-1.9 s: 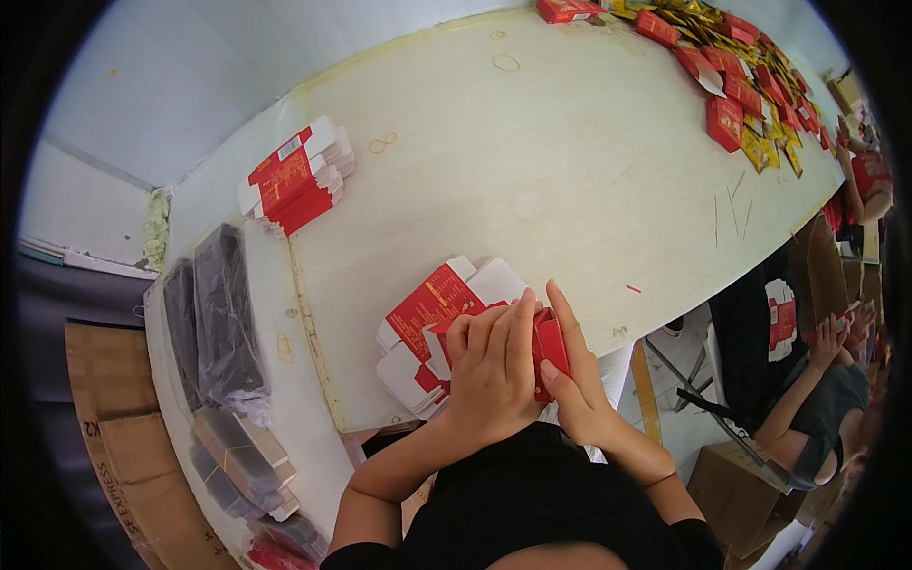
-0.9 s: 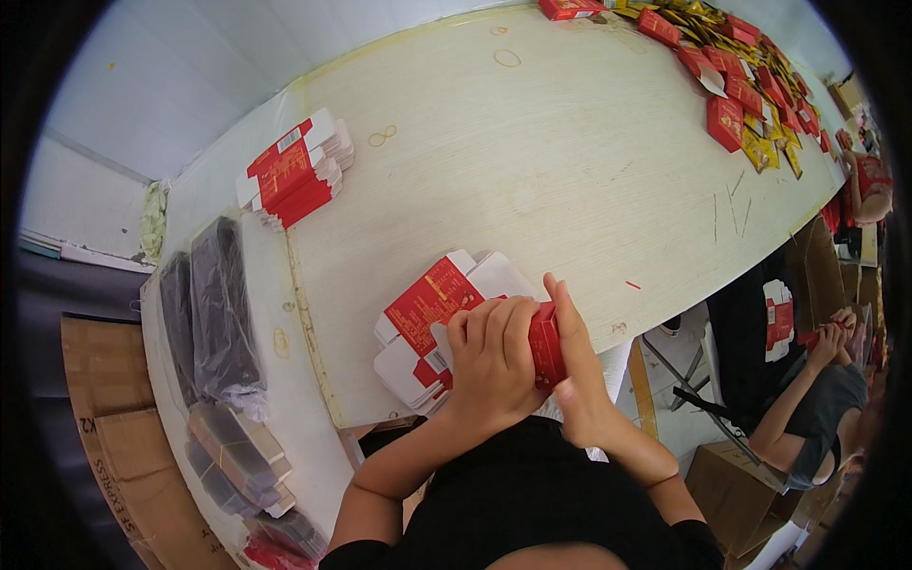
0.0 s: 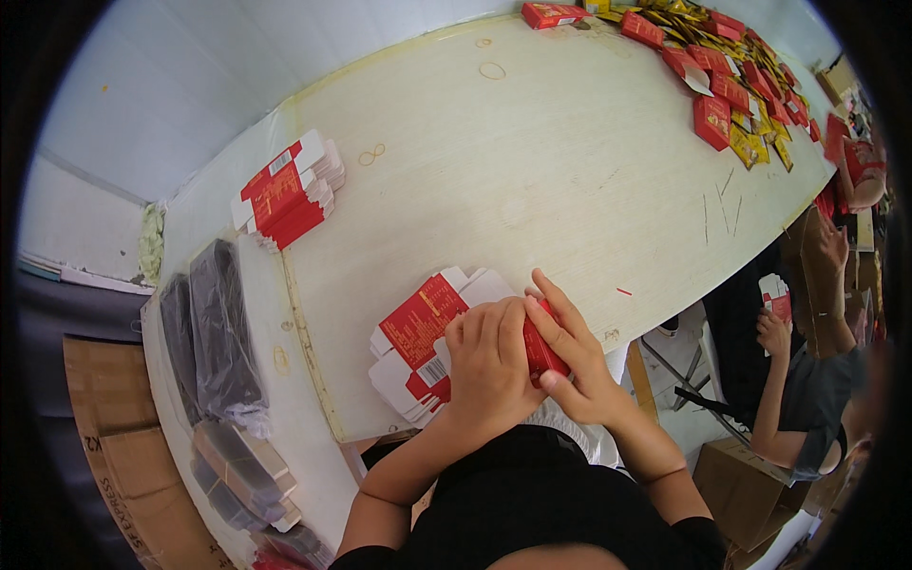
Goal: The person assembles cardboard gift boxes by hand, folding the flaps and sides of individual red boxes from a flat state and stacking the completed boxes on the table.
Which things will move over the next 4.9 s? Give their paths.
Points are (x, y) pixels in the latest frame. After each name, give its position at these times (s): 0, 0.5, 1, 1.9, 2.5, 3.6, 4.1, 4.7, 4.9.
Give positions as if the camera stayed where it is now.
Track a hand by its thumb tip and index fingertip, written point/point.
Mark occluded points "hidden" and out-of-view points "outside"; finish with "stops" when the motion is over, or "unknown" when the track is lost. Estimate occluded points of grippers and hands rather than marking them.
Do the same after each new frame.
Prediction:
red cardboard gift box: (516, 342) (708, 7) (713, 25) stops
red cardboard gift box: (428, 326) (448, 331) (451, 332) (503, 343) (489, 349) (495, 345) (574, 268) hidden hidden
red cardboard gift box: hidden hidden hidden (424, 325) (424, 325) (424, 325) (424, 325) (454, 323) (468, 330)
left hand: (546, 356)/(527, 299) (475, 356)/(430, 271) (473, 363)/(439, 279) (522, 359)/(522, 297) (537, 344)/(516, 285) (548, 346)/(530, 289) (537, 361)/(503, 277) (471, 360)/(438, 276) (493, 364)/(447, 280)
right hand: (538, 365)/(533, 292) (763, 106)/(738, 99) (591, 279)/(587, 236) (564, 326)/(537, 267) (518, 368)/(531, 274) (531, 367)/(543, 289) (626, 240)/(610, 203) (668, 222)/(654, 214) (599, 300)/(582, 277)

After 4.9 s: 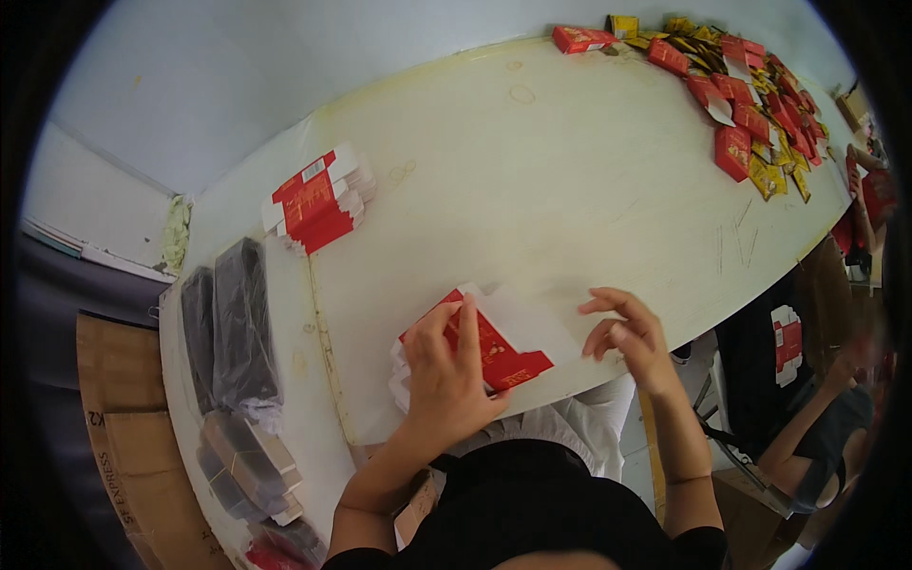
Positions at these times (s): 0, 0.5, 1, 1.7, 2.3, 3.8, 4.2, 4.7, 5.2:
red cardboard gift box: (484, 346) (507, 355) (535, 363) (533, 374) (543, 364) (564, 371) (571, 361) (805, 83) hidden
red cardboard gift box: hidden (448, 339) (448, 339) (448, 339) (448, 339) (448, 339) (448, 339) (460, 341) (478, 339)
left hand: (506, 380)/(468, 298) (521, 383)/(524, 320) (556, 389)/(549, 329) (563, 387)/(558, 330) (557, 391)/(541, 316) (574, 387)/(569, 329) (567, 380)/(576, 319) (465, 374)/(430, 294) (484, 378)/(465, 294)
right hand: (610, 324)/(595, 302) (587, 346)/(584, 322) (600, 362)/(587, 311) (552, 370)/(569, 297) (579, 371)/(584, 301) (568, 388)/(598, 312) (580, 378)/(591, 323) (816, 143)/(790, 147) (605, 335)/(600, 302)

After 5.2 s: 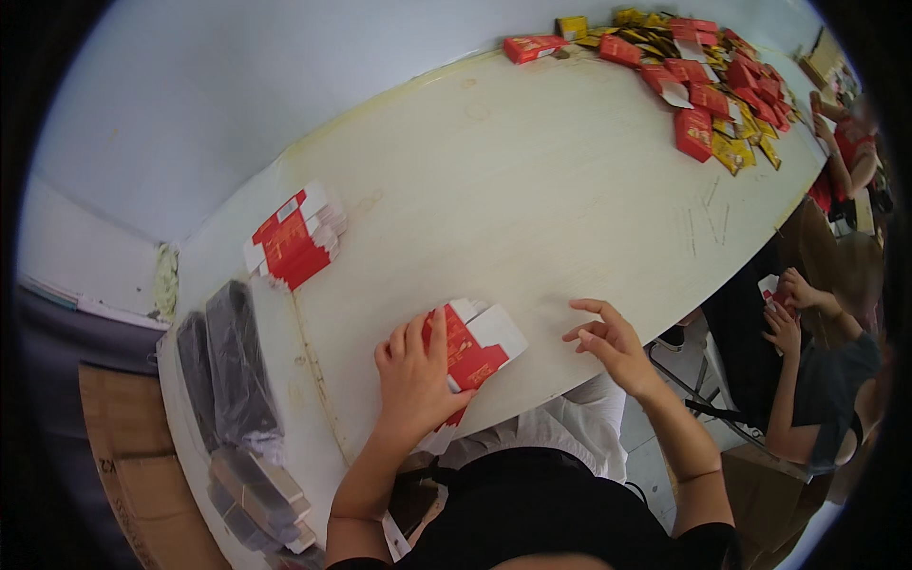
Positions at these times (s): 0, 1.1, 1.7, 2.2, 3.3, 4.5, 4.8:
red cardboard gift box: (456, 353) (534, 368) (532, 364) (537, 355) (544, 351) (576, 352) (568, 359)
left hand: (469, 390)/(438, 313) (554, 380)/(559, 318) (552, 384)/(560, 315) (555, 378)/(565, 332) (566, 365)/(561, 314) (557, 366)/(553, 317) (561, 372)/(553, 327)
right hand: (578, 334)/(571, 303) (595, 338)/(566, 300) (589, 362)/(551, 303) (588, 332)/(576, 292) (555, 372)/(574, 304) (616, 363)/(625, 292) (610, 375)/(614, 310)

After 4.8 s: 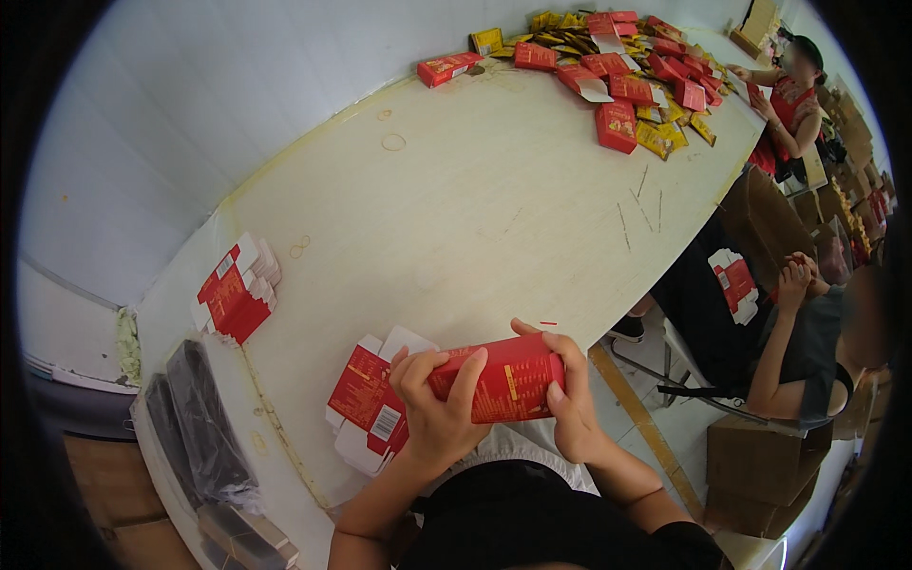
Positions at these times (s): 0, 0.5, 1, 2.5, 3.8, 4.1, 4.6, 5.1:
red cardboard gift box: (370, 396) (370, 396) (370, 396) (394, 383) (457, 408) (456, 407) (451, 417) (480, 423)
left hand: (502, 391)/(477, 352) (500, 390)/(487, 347) (490, 394)/(476, 339) (420, 413)/(374, 350) (496, 427)/(478, 373) (497, 433)/(481, 377) (490, 430)/(465, 361) (511, 436)/(498, 369)
right hand: (546, 390)/(539, 325) (538, 383)/(555, 311) (514, 359)/(511, 308) (477, 366)/(467, 339) (537, 369)/(477, 326) (552, 371)/(475, 320) (481, 421)/(466, 345) (533, 382)/(487, 327)

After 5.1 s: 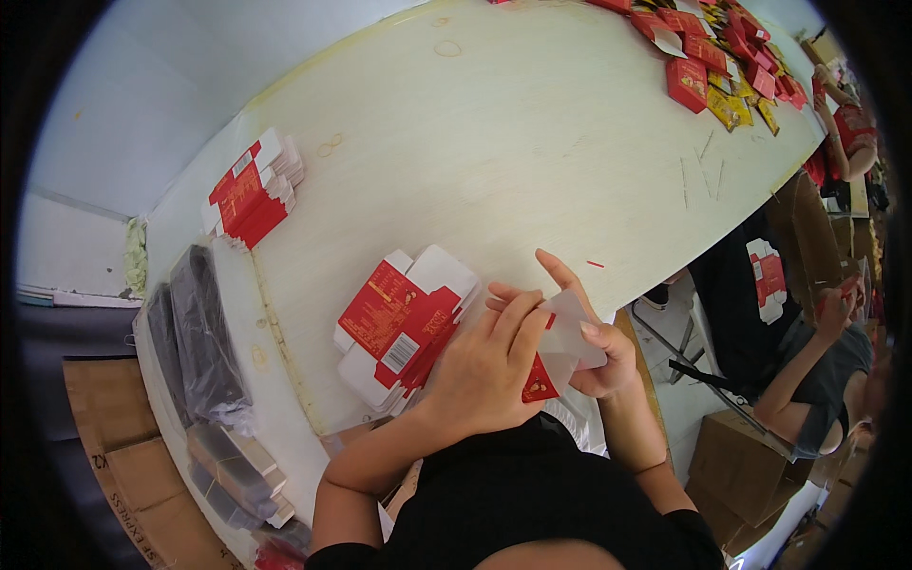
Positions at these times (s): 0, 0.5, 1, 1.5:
left hand: (536, 383)/(540, 305) (541, 375)/(537, 288) (538, 385)/(539, 284) (546, 390)/(543, 293)
right hand: (584, 327)/(534, 255) (524, 364)/(536, 270) (531, 351)/(523, 280) (538, 375)/(537, 287)

